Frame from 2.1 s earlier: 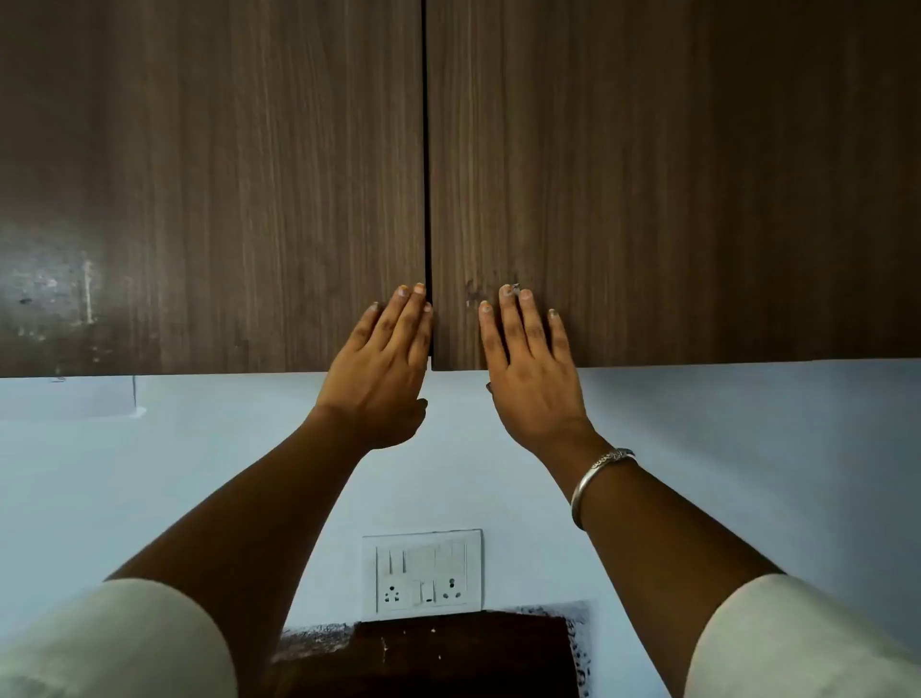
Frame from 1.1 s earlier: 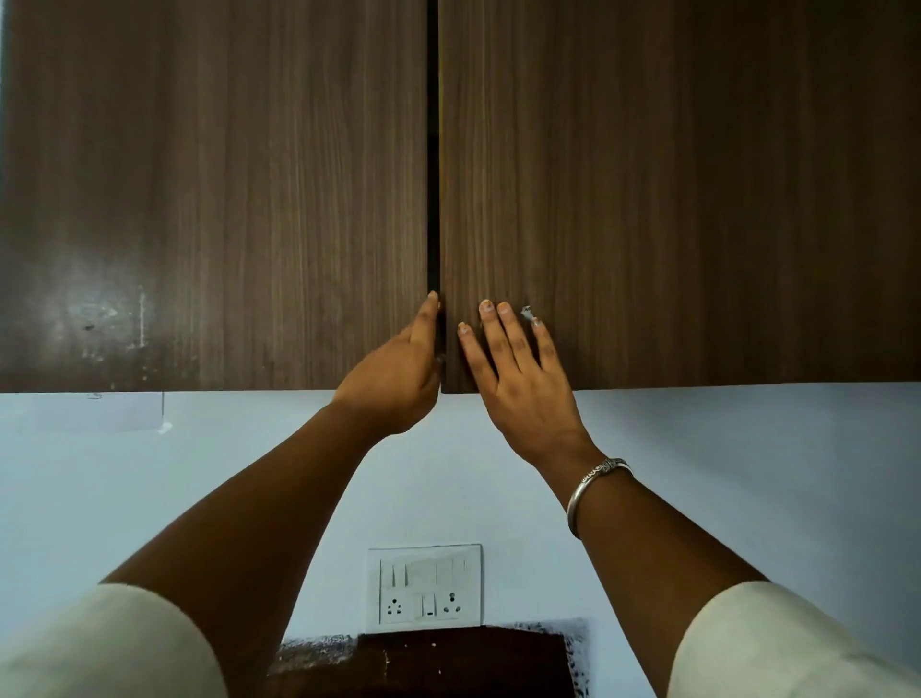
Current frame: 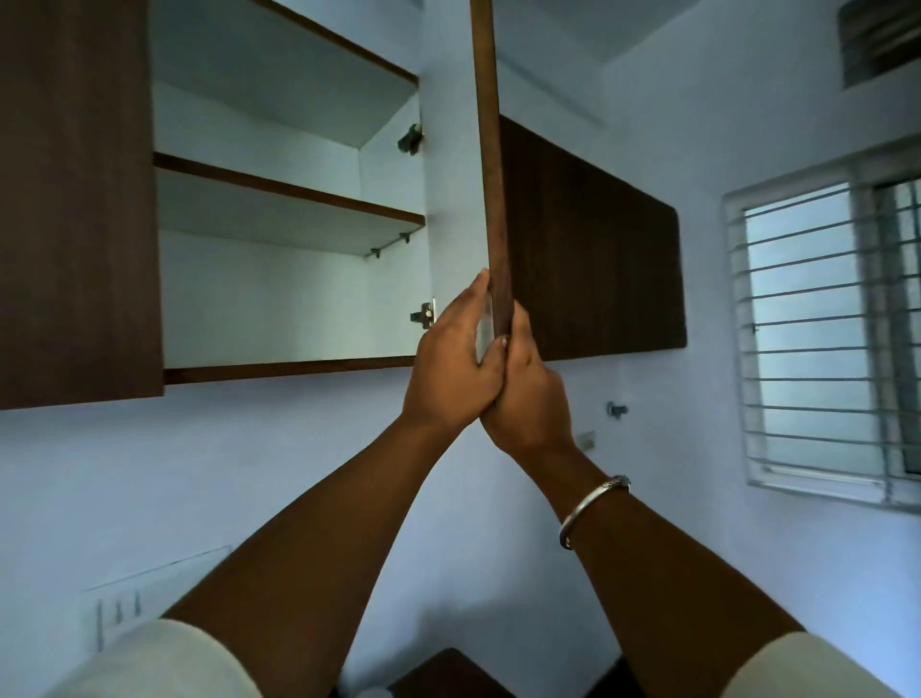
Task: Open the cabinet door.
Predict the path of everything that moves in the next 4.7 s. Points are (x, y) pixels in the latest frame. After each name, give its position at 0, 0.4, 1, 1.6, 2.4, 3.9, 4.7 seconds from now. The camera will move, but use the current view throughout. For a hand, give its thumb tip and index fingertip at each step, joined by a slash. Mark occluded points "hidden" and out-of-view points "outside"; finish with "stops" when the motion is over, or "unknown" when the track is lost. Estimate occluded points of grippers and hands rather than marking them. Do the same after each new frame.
wooden cabinet door: (466, 180) (509, 191) (515, 204) (506, 227) (506, 227) (506, 227) hidden
wooden cabinet door: (78, 202) (78, 202) (78, 202) (78, 202) (78, 202) outside hidden
left hand: (509, 326)/(485, 261) (630, 323)/(610, 268) (692, 329)/(666, 285) (563, 398)/(555, 333) (186, 425)/(187, 348) (76, 416)/(75, 317) unknown
right hand: (465, 356)/(512, 297) (587, 358)/(628, 311) (627, 371)/(657, 326) (554, 383)/(582, 326) (199, 415)/(235, 349) (7, 364)/(39, 357) unknown

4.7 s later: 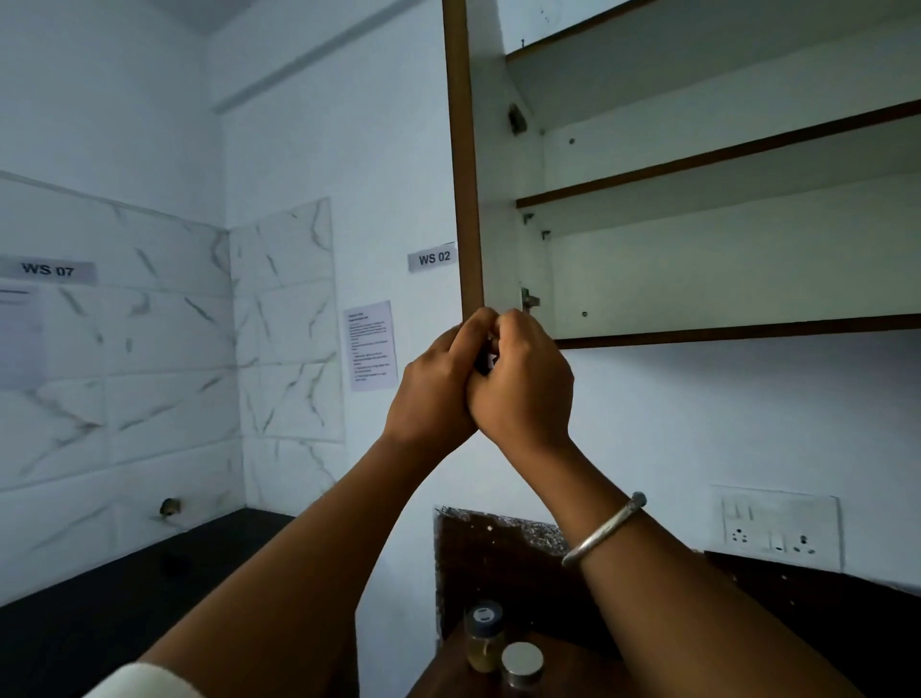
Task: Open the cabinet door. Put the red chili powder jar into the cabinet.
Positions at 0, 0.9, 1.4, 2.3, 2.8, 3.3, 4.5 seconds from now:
wooden cabinet door: (482, 173) (444, 217) (443, 289) stops
red chili powder jar: hidden hidden outside outside outside outside (883, 691)
left hand: (493, 382)/(497, 321) (363, 449)/(367, 363) (401, 679)/(405, 570) outside outside outside outside/(786, 622)
right hand: (483, 348)/(490, 343) (340, 415)/(385, 355) (385, 620)/(415, 568) outside outside outside outside/(894, 648)

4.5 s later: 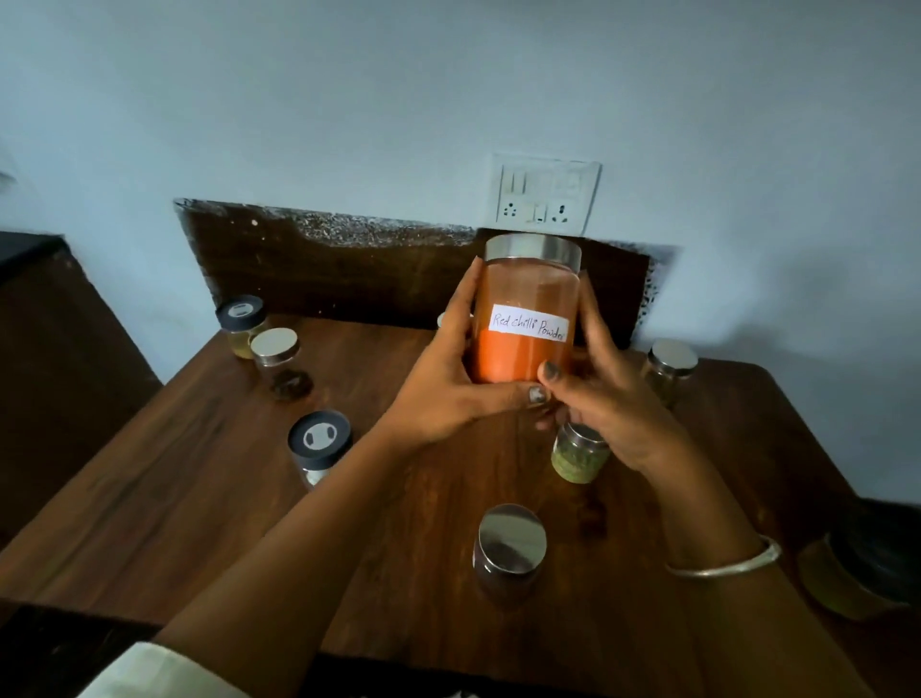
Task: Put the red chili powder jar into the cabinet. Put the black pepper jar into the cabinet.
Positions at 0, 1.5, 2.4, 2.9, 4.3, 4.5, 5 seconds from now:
red chili powder jar: (527, 312) outside outside outside stops
black pepper jar: (509, 554) (509, 554) (509, 554) (509, 554) (509, 554) (506, 554) (513, 528)
left hand: (530, 391)/(477, 264) outside outside outside (508, 616)/(507, 495) (508, 615)/(485, 495) (515, 559)/(477, 450)
right hand: (533, 372)/(570, 276) outside outside outside (490, 591)/(534, 493) (492, 590)/(536, 502) (489, 530)/(546, 476)

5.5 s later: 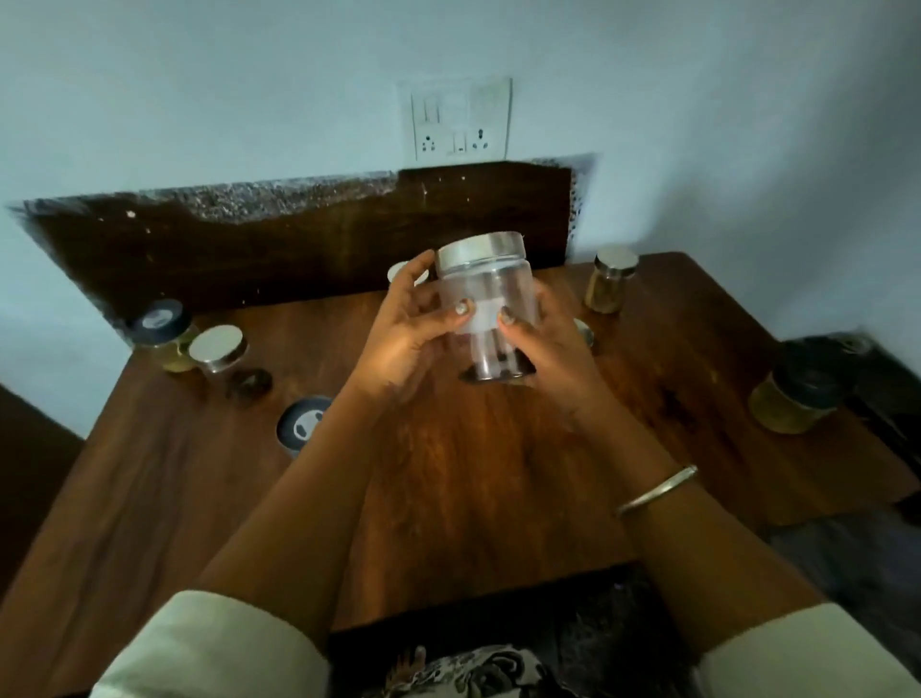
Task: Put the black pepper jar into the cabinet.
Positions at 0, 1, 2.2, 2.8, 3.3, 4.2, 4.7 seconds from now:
black pepper jar: (489, 307) (401, 147) outside outside outside outside outside
left hand: (473, 316)/(442, 260) (432, 222)/(377, 126) (339, 3)/outside outside outside outside outside
right hand: (492, 315)/(497, 286) (424, 170)/(449, 115) outside outside outside outside outside

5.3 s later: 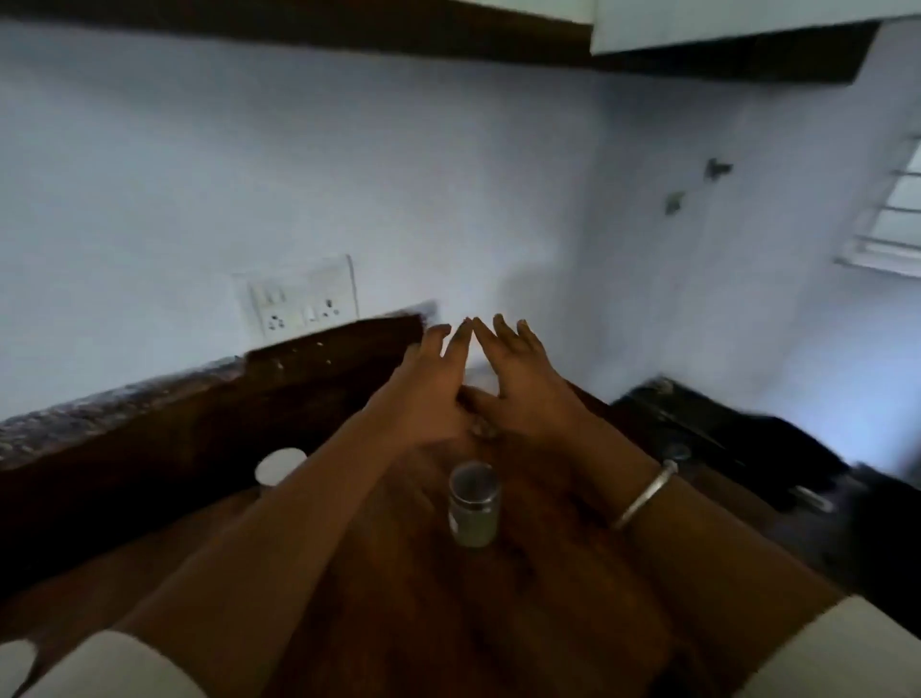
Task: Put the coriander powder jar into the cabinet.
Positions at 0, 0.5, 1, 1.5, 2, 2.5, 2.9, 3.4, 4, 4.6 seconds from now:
coriander powder jar with dark lid: hidden (683, 448) (682, 454) (679, 444) (656, 380) (564, 346) (465, 350) (395, 335) (182, 179) outside
left hand: (483, 414)/(470, 316) (699, 485)/(665, 418) (688, 494)/(644, 433) (705, 476)/(642, 420) (666, 405)/(594, 353) (560, 361)/(494, 311) (492, 395)/(391, 325) (396, 392)/(318, 325) (199, 270)/(57, 157) outside
right hand: (453, 379)/(474, 312) (673, 457)/(672, 416) (677, 479)/(691, 426) (670, 458)/(685, 425) (669, 372)/(668, 353) (576, 328)/(564, 303) (506, 357)/(482, 304) (413, 405)/(436, 287) (211, 286)/(258, 147) outside

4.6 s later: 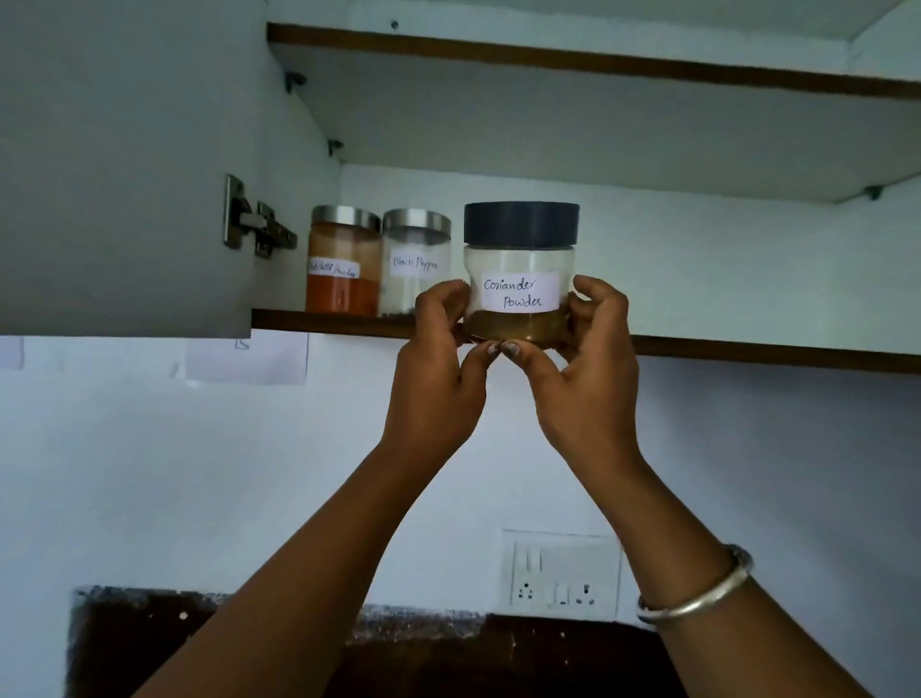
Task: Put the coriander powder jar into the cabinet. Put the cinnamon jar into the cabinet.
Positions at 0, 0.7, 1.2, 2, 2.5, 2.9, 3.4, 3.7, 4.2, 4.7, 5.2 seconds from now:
coriander powder jar with dark lid: (518, 275) (491, 271) (489, 275) (496, 286) hidden hidden hidden hidden hidden hidden hidden
left hand: (493, 345)/(460, 283) (480, 346)/(462, 304) (498, 314)/(483, 297) (537, 570)/(534, 459) outside outside outside outside outside outside outside
right hand: (502, 342)/(566, 282) (491, 330)/(509, 302) (484, 328)/(503, 304) (523, 554)/(551, 456) outside outside outside outside outside outside outside

